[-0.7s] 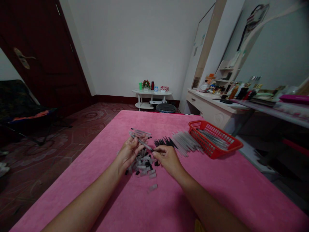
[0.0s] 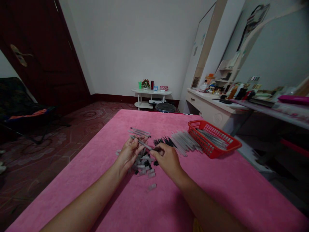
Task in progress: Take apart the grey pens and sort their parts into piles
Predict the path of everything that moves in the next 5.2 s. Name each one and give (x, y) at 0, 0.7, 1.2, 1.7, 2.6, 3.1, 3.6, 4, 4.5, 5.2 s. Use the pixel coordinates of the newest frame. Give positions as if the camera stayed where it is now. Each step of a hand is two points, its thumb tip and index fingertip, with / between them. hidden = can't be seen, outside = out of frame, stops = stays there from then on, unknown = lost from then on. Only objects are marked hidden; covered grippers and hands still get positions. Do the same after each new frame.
grey pen barrel: (143, 144) (144, 145) (143, 145) (135, 139) (136, 139) (164, 134) (166, 130) (161, 134) (160, 134) (180, 134)
left hand: (139, 139)/(139, 138) (140, 139)/(139, 138) (140, 138)/(139, 138) (132, 136)/(132, 136) (134, 133)/(135, 134) (163, 165)/(161, 151) (158, 172)/(160, 168) (145, 161)/(147, 160) (156, 165)/(161, 162) (154, 164)/(159, 161)
right hand: (153, 150)/(153, 154) (152, 150)/(153, 153) (151, 152)/(153, 154) (150, 158)/(152, 157) (168, 150)/(173, 154) (164, 143)/(165, 149) (166, 139)/(167, 144) (162, 143)/(164, 147) (161, 143)/(162, 147) (182, 139)/(182, 136)

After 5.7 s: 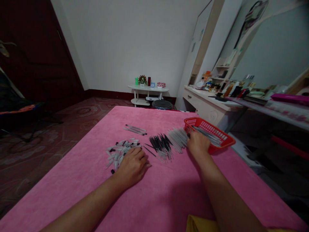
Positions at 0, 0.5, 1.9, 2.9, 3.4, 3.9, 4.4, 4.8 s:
grey pen: (135, 131) (135, 131) (134, 141) (128, 143) (128, 142) (128, 142) (128, 142) (125, 140)
left hand: (151, 164)/(149, 162) (152, 165)/(153, 162) (137, 143)/(140, 137) (134, 144)/(134, 143) (135, 145)/(135, 144) (135, 145)/(136, 144) (135, 145)/(136, 144) (132, 141)/(133, 141)
right hand: (190, 137)/(190, 136) (181, 137)/(179, 135) (142, 154)/(145, 159) (141, 153)/(140, 160) (139, 155)/(142, 157) (141, 153)/(142, 159) (141, 156)/(141, 160) (139, 166)/(141, 164)

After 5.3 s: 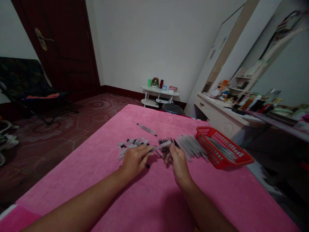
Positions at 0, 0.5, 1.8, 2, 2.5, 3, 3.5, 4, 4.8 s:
grey pen: (158, 148) (146, 135) (144, 140) (154, 141) (154, 143) (147, 146) (147, 141) (146, 142) (136, 134)
left hand: (151, 154)/(155, 149) (145, 140)/(148, 141) (145, 140)/(149, 140) (153, 148)/(156, 147) (151, 144)/(151, 137) (152, 147)/(151, 144) (153, 144)/(152, 143) (154, 147)/(153, 146) (139, 134)/(140, 135)
right hand: (171, 143)/(163, 152) (148, 165)/(145, 155) (172, 151)/(172, 148) (171, 143)/(169, 145) (168, 144)/(167, 149) (155, 159)/(151, 169) (153, 157)/(151, 163) (152, 160)/(151, 165) (145, 173)/(145, 170)

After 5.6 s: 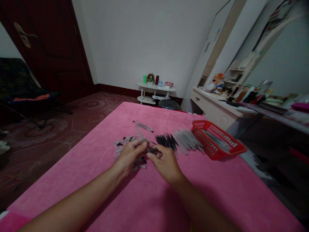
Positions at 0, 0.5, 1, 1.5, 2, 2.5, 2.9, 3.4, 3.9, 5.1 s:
grey pen: (143, 139) (192, 140) hidden hidden hidden hidden hidden hidden hidden hidden
grey pen: (145, 128) (145, 128) (145, 128) (145, 128) (145, 128) (144, 127) (148, 128) (150, 133) (141, 140) (138, 141)
left hand: (149, 143)/(151, 143) (162, 162)/(164, 164) (157, 167)/(160, 167) (157, 166)/(160, 168) (157, 167)/(160, 169) (158, 171)/(161, 166) (149, 169)/(158, 160) (148, 157)/(151, 149) (144, 144)/(146, 139) (142, 139)/(142, 140)
right hand: (148, 154)/(147, 152) (191, 131)/(190, 130) unknown

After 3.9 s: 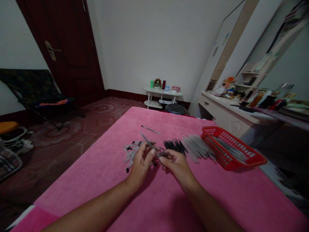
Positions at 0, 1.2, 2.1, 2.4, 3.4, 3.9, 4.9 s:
grey pen: (152, 146) (149, 146) (149, 147) (150, 148) (131, 133) (138, 137) (151, 146)
black ink refill: hidden hidden hidden hidden (162, 149) (183, 143) (169, 148)
left hand: (155, 149)/(156, 145) (152, 144)/(152, 146) (152, 146)/(151, 146) (154, 146)/(153, 146) (136, 131)/(135, 133) (143, 135)/(143, 138) (156, 146)/(156, 145)
right hand: (160, 158)/(159, 157) (159, 156)/(157, 165) (159, 156)/(158, 165) (158, 162)/(159, 165) (168, 155)/(166, 162) (182, 143)/(180, 147) (177, 157)/(176, 161)

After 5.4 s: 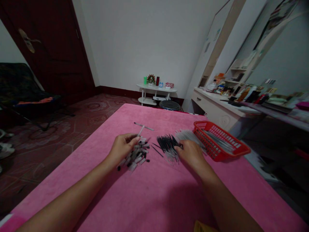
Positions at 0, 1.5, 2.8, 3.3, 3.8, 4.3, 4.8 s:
grey pen: (138, 135) (196, 136) hidden hidden hidden hidden hidden
grey pen: (144, 126) (144, 126) (143, 126) (149, 124) (142, 141) stops
left hand: (142, 138)/(141, 137) (149, 186)/(151, 187) (162, 197)/(158, 198) (156, 183)/(157, 188) (145, 143)/(147, 139) (148, 148)/(146, 142) (148, 147)/(146, 144)
right hand: (176, 147)/(178, 148) (202, 142)/(204, 142) (151, 131)/(152, 129) (157, 132)/(156, 131) (155, 149)/(152, 155) (151, 160)/(151, 165) (148, 159)/(149, 160)

